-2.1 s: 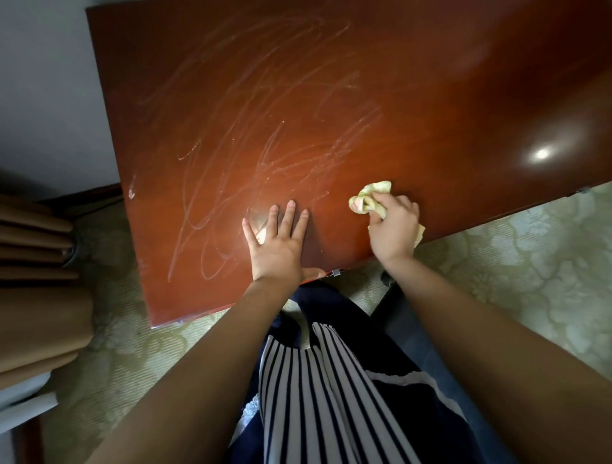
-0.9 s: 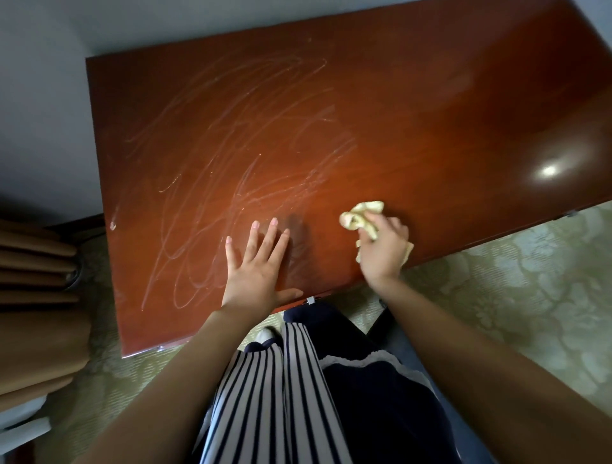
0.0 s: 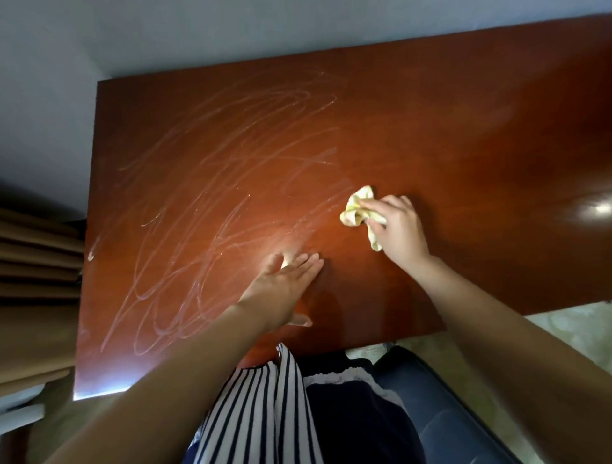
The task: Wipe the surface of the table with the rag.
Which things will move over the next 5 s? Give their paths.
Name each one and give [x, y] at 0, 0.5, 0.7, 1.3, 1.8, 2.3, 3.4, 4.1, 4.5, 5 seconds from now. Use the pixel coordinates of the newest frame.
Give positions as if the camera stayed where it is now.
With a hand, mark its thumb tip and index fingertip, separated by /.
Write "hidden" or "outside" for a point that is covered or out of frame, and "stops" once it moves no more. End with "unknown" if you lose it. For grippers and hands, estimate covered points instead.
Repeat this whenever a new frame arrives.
yellow cleaning rag: [363, 212] [328, 195] [314, 234] [339, 144] [308, 229] [346, 139] [328, 225] [347, 100] [331, 108] [333, 132]
left hand: [315, 316]/[322, 250] [322, 280]/[326, 244] [309, 284]/[324, 252] [306, 278]/[324, 243] [313, 278]/[327, 245] [314, 282]/[324, 246] [308, 275]/[327, 249] [300, 227]/[311, 207] [306, 201]/[315, 165] [308, 199]/[321, 167]
right hand: [371, 215]/[363, 195] [331, 205]/[321, 186] [326, 243]/[310, 227] [350, 148]/[338, 132] [321, 234]/[295, 225] [357, 144]/[344, 129] [347, 221]/[325, 217] [361, 99]/[348, 87] [343, 113]/[332, 100] [349, 134]/[334, 117]

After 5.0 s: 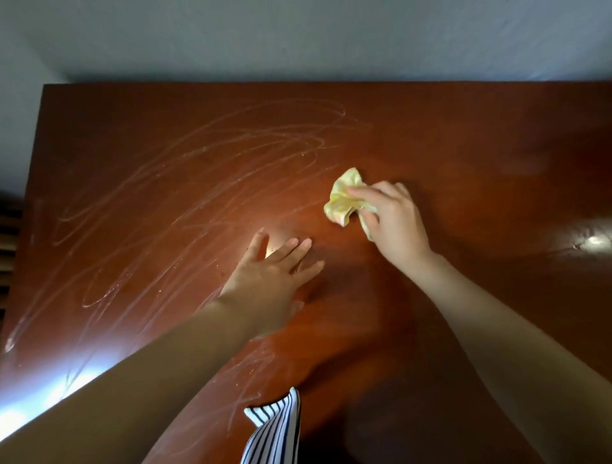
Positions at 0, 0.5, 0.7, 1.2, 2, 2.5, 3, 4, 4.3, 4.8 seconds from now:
yellow cleaning rag: [349, 199] [377, 99] [347, 136] [327, 184] [269, 163] [310, 196] [305, 92] [351, 170] [346, 124] [278, 221]
left hand: [308, 293]/[329, 251] [316, 296]/[331, 249] [315, 295]/[329, 248] [314, 294]/[330, 249] [307, 285]/[328, 248] [309, 285]/[330, 248] [307, 284]/[330, 248] [303, 286]/[327, 249] [302, 288]/[327, 248] [283, 320]/[296, 283]
right hand: [370, 205]/[354, 181] [391, 109]/[386, 85] [361, 146]/[349, 122] [353, 187]/[331, 164] [283, 174]/[261, 159] [332, 201]/[306, 181] [311, 99]/[302, 79] [374, 174]/[351, 155] [365, 129]/[349, 111] [295, 227]/[265, 215]

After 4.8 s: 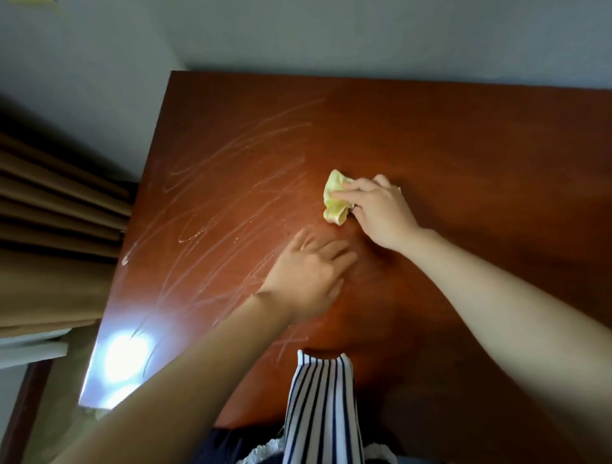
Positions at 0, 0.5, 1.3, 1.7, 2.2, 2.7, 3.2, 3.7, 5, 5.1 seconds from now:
yellow cleaning rag: [340, 197] [310, 310] [302, 313] [233, 391] [157, 416] [104, 405] [274, 386] [157, 360] [236, 348] [193, 349]
left hand: [338, 276]/[352, 249] [241, 338]/[245, 301] [220, 375]/[221, 329] [152, 393]/[127, 343] [87, 420]/[109, 363] [88, 413]/[104, 393] [99, 396]/[105, 377] [102, 390]/[108, 373] [160, 396]/[100, 343] [160, 397]/[101, 344]
right hand: [355, 204]/[330, 190] [329, 315]/[299, 311] [316, 324]/[296, 298] [247, 403]/[222, 379] [170, 423]/[141, 400] [126, 409]/[92, 390] [279, 402]/[280, 370] [157, 373]/[160, 339] [236, 358]/[236, 324] [197, 360]/[195, 327]

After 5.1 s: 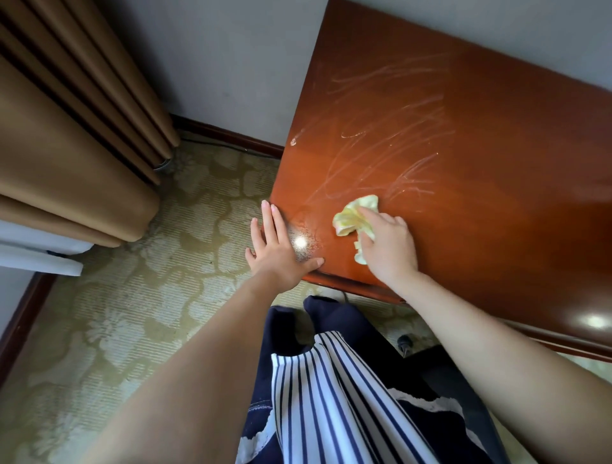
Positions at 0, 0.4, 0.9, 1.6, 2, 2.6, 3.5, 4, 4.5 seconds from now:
yellow cleaning rag: [358, 221] [301, 215] [412, 209] [332, 236] [388, 212] [491, 216] [407, 228] [467, 180] [410, 240]
right hand: [364, 229]/[363, 203] [315, 229]/[296, 206] [429, 219]/[417, 200] [343, 243]/[330, 235] [403, 168]/[384, 158] [477, 148]/[470, 145] [425, 225]/[423, 216] [525, 172]/[520, 160] [419, 207]/[423, 186]

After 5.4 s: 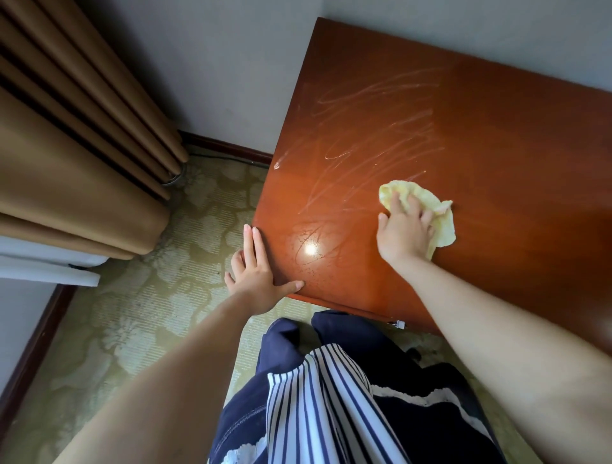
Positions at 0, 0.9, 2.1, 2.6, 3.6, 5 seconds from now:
yellow cleaning rag: [418, 212] [401, 244] [381, 273] [383, 232] [296, 156] [350, 193]
left hand: [304, 282]/[254, 228] [304, 282]/[253, 226] [305, 283]/[253, 227] [307, 275]/[261, 213] [321, 225]/[252, 176] [321, 224]/[276, 157]
right hand: [385, 212]/[396, 190] [394, 244]/[378, 227] [383, 283]/[362, 257] [382, 222]/[375, 197] [288, 166]/[267, 153] [353, 218]/[326, 198]

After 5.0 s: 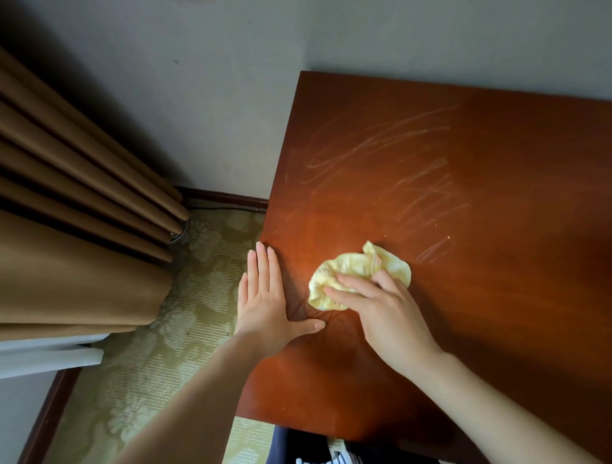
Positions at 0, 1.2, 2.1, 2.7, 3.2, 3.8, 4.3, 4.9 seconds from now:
yellow cleaning rag: [360, 276] [381, 305] [468, 192] [388, 241] [455, 167] [383, 217] [342, 236] [300, 228]
left hand: [326, 321]/[263, 244] [325, 321]/[265, 244] [356, 253]/[278, 198] [352, 254]/[283, 196] [355, 254]/[282, 197] [352, 254]/[280, 197] [319, 281]/[236, 238] [316, 279]/[241, 232]
right hand: [367, 308]/[330, 287] [393, 341]/[353, 318] [468, 188]/[453, 161] [392, 266]/[362, 242] [458, 164]/[438, 143] [385, 235]/[347, 216] [346, 255]/[307, 240] [303, 263]/[265, 247]

